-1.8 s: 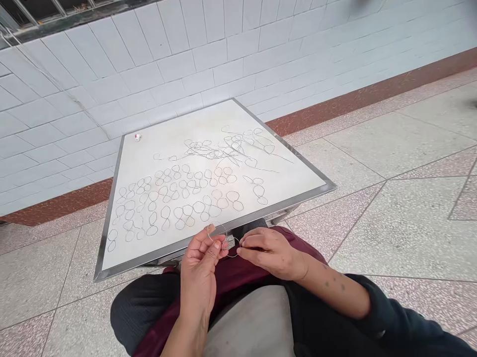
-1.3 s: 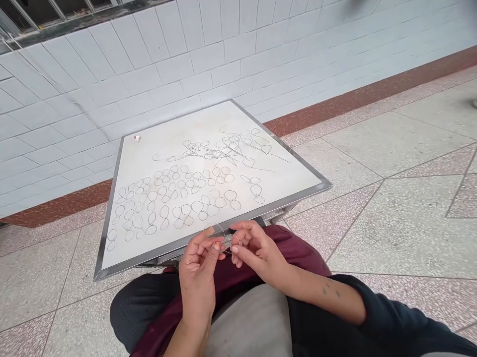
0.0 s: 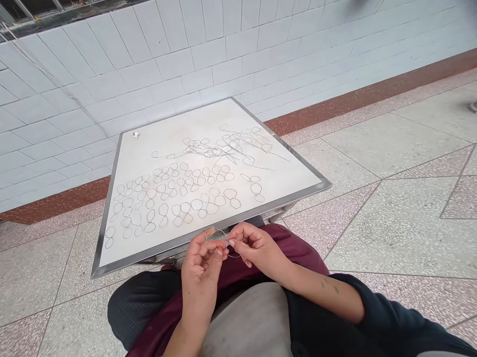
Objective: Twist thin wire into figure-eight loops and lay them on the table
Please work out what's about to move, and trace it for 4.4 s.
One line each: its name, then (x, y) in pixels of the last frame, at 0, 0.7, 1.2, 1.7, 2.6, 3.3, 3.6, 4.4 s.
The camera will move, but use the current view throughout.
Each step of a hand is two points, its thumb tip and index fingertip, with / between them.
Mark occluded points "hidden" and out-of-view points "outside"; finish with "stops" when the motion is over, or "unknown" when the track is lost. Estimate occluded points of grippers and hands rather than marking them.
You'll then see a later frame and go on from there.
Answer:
thin wire piece (figure-eight loop): (227, 243) (225, 248) (224, 251) (217, 251) (222, 250) (220, 251) (221, 252) (227, 257)
left hand: (222, 247)/(212, 231) (224, 245)/(208, 223) (221, 247)/(211, 227) (209, 244)/(200, 226) (216, 248)/(203, 228) (215, 248)/(203, 229) (216, 250)/(205, 231) (223, 251)/(210, 225)
right hand: (229, 240)/(230, 243) (227, 247)/(232, 249) (228, 249)/(226, 249) (225, 248)/(223, 251) (228, 244)/(226, 247) (222, 258)/(217, 241) (224, 263)/(216, 242) (229, 256)/(222, 247)

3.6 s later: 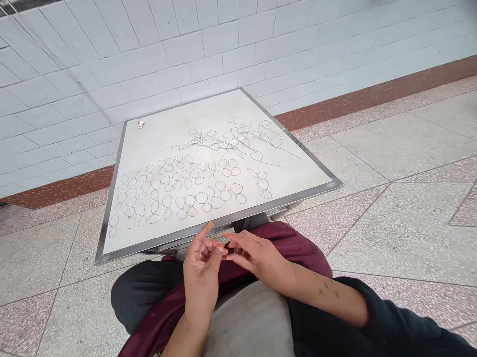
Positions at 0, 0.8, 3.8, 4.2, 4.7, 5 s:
thin wire piece (figure-eight loop): (226, 247) (232, 252) (246, 188) stops
thin wire piece (figure-eight loop): hidden hidden (256, 163) (237, 183) (224, 210) (216, 213)
right hand: (229, 258)/(222, 237) (235, 251)/(227, 242) (263, 169)/(260, 169) (249, 196)/(244, 193) (237, 216)/(227, 218) (229, 222)/(216, 224)

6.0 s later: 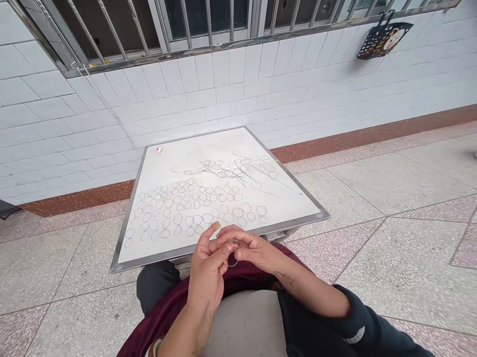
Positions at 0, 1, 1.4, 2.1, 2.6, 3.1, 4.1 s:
thin wire piece (figure-eight loop): (233, 254) (231, 253) (221, 241) (217, 244) (219, 240) (220, 242) (229, 253)
left hand: (232, 242)/(219, 224) (230, 241)/(217, 226) (216, 235)/(203, 224) (215, 236)/(205, 227) (218, 235)/(206, 227) (218, 239)/(206, 229) (229, 245)/(214, 231)
right hand: (236, 256)/(221, 244) (233, 237)/(224, 245) (225, 246)/(225, 248) (221, 247)/(220, 253) (222, 241)/(222, 248) (222, 242)/(222, 249) (228, 233)/(223, 240)

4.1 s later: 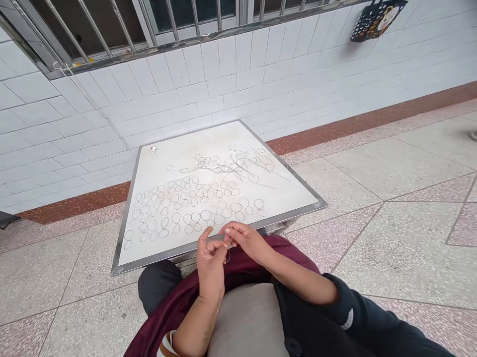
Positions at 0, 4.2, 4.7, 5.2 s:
thin wire strand: hidden (265, 176) (210, 241) (200, 271)
right hand: (225, 229)/(220, 236) (268, 184)/(267, 188) (212, 239)/(211, 243) unknown

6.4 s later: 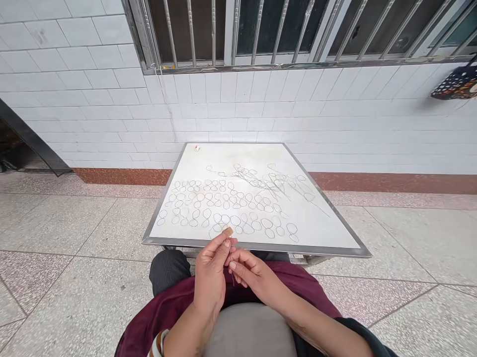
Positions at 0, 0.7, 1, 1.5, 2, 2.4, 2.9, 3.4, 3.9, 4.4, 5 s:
thin wire strand: (231, 260) (229, 265) (224, 264) (222, 257) (222, 252) (216, 248) (230, 250) (239, 266) (240, 275) (240, 275) (236, 269)
left hand: (229, 242)/(228, 231) (230, 246)/(226, 230) (221, 245)/(209, 224) (204, 243)/(192, 225) (201, 242)/(186, 227) (189, 238)/(172, 226) (215, 247)/(202, 228) (226, 261)/(214, 233) (233, 271)/(224, 238) (235, 272)/(228, 241) (230, 267)/(226, 244)
right hand: (231, 263)/(230, 270) (227, 265)/(230, 277) (226, 269)/(226, 280) (236, 258)/(237, 266) (239, 253)/(241, 263) (239, 252)/(235, 251) (246, 241)/(240, 235) (243, 251)/(230, 242) (245, 263)/(231, 266) (245, 265)/(231, 272) (240, 261)/(235, 264)

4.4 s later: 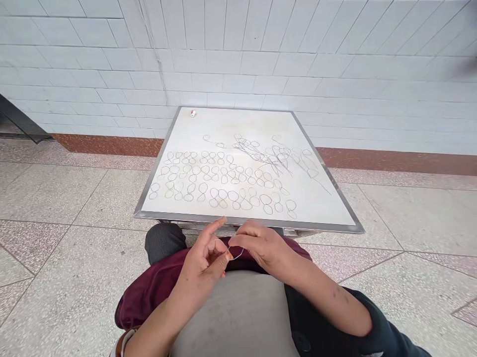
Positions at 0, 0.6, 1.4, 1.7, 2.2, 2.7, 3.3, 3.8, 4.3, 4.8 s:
thin wire strand: (236, 254) (232, 248) (230, 242) (226, 236) (227, 242) (228, 247) (230, 252) (231, 250) (231, 236) (228, 237)
left hand: (232, 253)/(225, 219) (226, 248)/(222, 222) (224, 241)/(220, 221) (215, 238)/(211, 218) (218, 240)/(214, 223) (221, 241)/(216, 219) (226, 246)/(225, 216) (230, 246)/(228, 212) (223, 237)/(223, 226) (213, 238)/(206, 221)
right hand: (242, 244)/(226, 251) (236, 240)/(231, 243) (229, 234)/(230, 235) (239, 226)/(231, 230) (234, 232)/(230, 235) (236, 236)/(229, 239) (230, 245)/(225, 243) (228, 239)/(228, 243) (235, 226)/(234, 230) (234, 230)/(233, 235)

